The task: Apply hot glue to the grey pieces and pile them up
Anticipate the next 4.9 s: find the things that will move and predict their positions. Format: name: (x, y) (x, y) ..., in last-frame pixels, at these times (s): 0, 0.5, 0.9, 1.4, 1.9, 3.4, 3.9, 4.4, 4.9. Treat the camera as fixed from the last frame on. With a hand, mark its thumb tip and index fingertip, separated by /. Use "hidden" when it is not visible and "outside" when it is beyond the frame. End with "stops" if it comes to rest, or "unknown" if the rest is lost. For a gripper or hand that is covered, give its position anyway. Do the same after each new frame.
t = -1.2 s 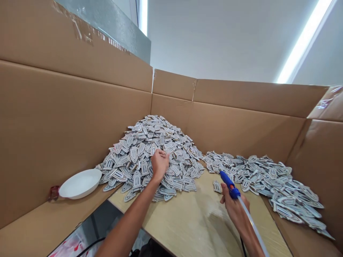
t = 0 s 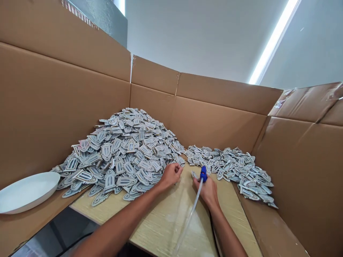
blue hot glue gun: (204, 173) (194, 183) (184, 197) (204, 180) (207, 176) (196, 181) (201, 179) stops
grey arched piece: (194, 176) hidden hidden hidden (182, 174) (180, 174) (177, 171) (176, 167) (175, 168)
left hand: (183, 168)/(182, 174) (180, 159)/(178, 167) (166, 147)/(165, 154) (172, 151)/(171, 157) (192, 191)/(191, 190) (193, 186)/(190, 186) (186, 173)/(186, 172) (187, 180)/(186, 169) (188, 178)/(186, 169)
right hand: (195, 177)/(198, 180) (185, 195)/(188, 192) (186, 216)/(184, 210) (192, 189)/(197, 191) (196, 179)/(198, 180) (193, 183)/(192, 179) (194, 177)/(191, 183) (192, 178)/(190, 191) (194, 177)/(195, 193)

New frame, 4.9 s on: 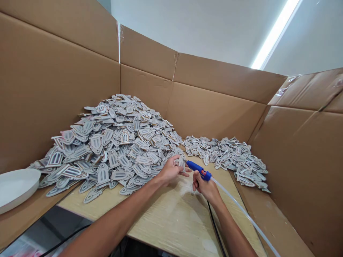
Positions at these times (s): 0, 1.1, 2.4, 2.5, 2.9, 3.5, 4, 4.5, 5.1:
blue hot glue gun: (199, 171) (203, 166) (201, 170) (201, 169) (198, 172) (211, 166) (206, 168) stops
grey arched piece: (181, 163) (181, 161) (184, 166) (183, 166) (181, 164) (166, 156) (113, 150) hidden hidden
left hand: (188, 169)/(185, 160) (184, 170)/(182, 159) (186, 162)/(181, 168) (186, 162)/(181, 168) (185, 163)/(180, 168) (169, 154)/(166, 160) (123, 147)/(117, 148) (123, 148)/(113, 149) (127, 153)/(120, 155)
right hand: (195, 169)/(195, 184) (195, 166)/(196, 173) (196, 168)/(199, 186) (196, 168)/(199, 186) (191, 171)/(193, 182) (204, 163)/(203, 175) (198, 164)/(198, 176) stops

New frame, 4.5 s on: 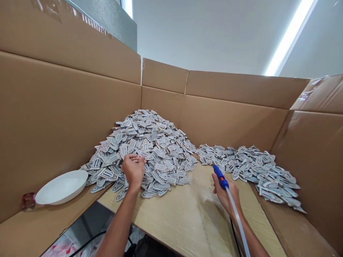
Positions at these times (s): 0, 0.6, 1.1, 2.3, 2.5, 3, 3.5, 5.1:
blue hot glue gun: (220, 177) (220, 178) (221, 177) (334, 202) (330, 201) (284, 183) (222, 178) (214, 186)
grey arched piece: hidden hidden hidden hidden hidden (232, 171) (193, 155) (187, 158)
grey arched piece: hidden hidden hidden hidden hidden (222, 185) (200, 190) (200, 190)
grey arched piece: hidden hidden hidden hidden hidden (228, 185) (211, 192) (211, 192)
left hand: (145, 156)/(137, 156) (148, 160)/(142, 162) (153, 160)/(148, 161) unknown
right hand: (213, 173)/(215, 185) (213, 174)/(215, 185) (214, 173)/(216, 185) (324, 186)/(309, 196) (320, 186)/(306, 196) (274, 172)/(262, 182) (212, 185)/(216, 189) (202, 196)/(206, 198)

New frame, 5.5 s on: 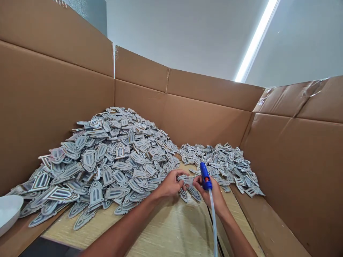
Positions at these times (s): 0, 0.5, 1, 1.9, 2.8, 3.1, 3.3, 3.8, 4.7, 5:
blue hot glue gun: (205, 176) (203, 177) (202, 177) (204, 176) (199, 178) (199, 178) (198, 177) (198, 178) (198, 176) (202, 176)
grey arched piece: (185, 179) (186, 182) (187, 180) (181, 173) (181, 173) (181, 172) (181, 173) (180, 173) (181, 174) (180, 175)
left hand: (185, 184)/(190, 176) (188, 185)/(192, 180) (192, 180)/(186, 176) (187, 169)/(184, 175) (190, 178)/(186, 174) (190, 178)/(186, 173) (190, 178)/(186, 173) (190, 177)/(185, 173) (182, 179)/(183, 172) (180, 174)/(178, 178)
right hand: (192, 181)/(195, 183) (192, 183)/(194, 183) (189, 183)/(195, 182) (200, 175)/(193, 180) (195, 178)/(192, 195) (195, 177)/(195, 196) (195, 177)/(194, 194) (194, 177)/(198, 197) (192, 178)/(193, 180) (197, 175)/(193, 184)

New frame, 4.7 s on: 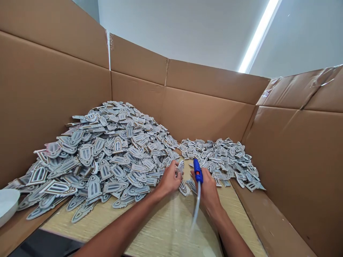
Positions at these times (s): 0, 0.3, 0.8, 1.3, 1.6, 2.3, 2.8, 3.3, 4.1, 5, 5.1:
blue hot glue gun: (197, 171) (201, 170) (197, 173) (197, 172) (197, 172) (197, 171) (197, 171) (196, 172) (196, 172) (199, 171) (208, 169)
left hand: (181, 173)/(182, 167) (179, 169)/(177, 173) (182, 166)/(178, 171) (182, 166)/(178, 170) (182, 166)/(178, 170) (181, 166)/(179, 169) (182, 165)/(178, 170) (181, 165)/(178, 171) (182, 165)/(177, 171) (179, 165)/(176, 173) (179, 165)/(176, 172)
right hand: (191, 173)/(192, 174) (196, 169)/(192, 178) (193, 171)/(193, 185) (193, 171)/(192, 186) (193, 170)/(192, 185) (195, 168)/(192, 182) (195, 168)/(193, 181) (190, 171)/(192, 186) (192, 170)/(194, 189) (192, 172)/(194, 178) (200, 167)/(200, 177)

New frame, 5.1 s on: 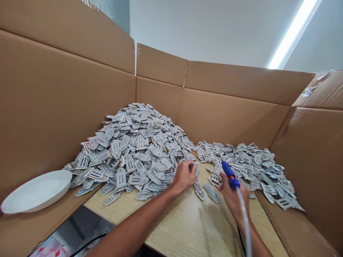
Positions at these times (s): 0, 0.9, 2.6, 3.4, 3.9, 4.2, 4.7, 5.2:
blue hot glue gun: (230, 175) (224, 176) (200, 195) (228, 177) (224, 178) (220, 179) (218, 177) (216, 178)
grey arched piece: (196, 169) (125, 136) hidden hidden hidden hidden hidden hidden
grey arched piece: (199, 190) (199, 190) hidden (201, 179) (204, 181) (204, 179) (200, 176) (196, 171)
left hand: (197, 167)/(194, 174) (130, 134)/(128, 133) (189, 155)/(187, 159) (206, 189)/(209, 183) (204, 195)/(213, 185) (208, 191)/(210, 181) (208, 177)/(205, 178) (203, 178)/(202, 171)
right hand: (220, 172)/(219, 182) (218, 172)/(217, 189) (204, 217)/(201, 206) (212, 176)/(217, 183) (210, 178)/(212, 180) (205, 181)/(208, 181) (208, 178)/(210, 182) (211, 177)/(204, 186)

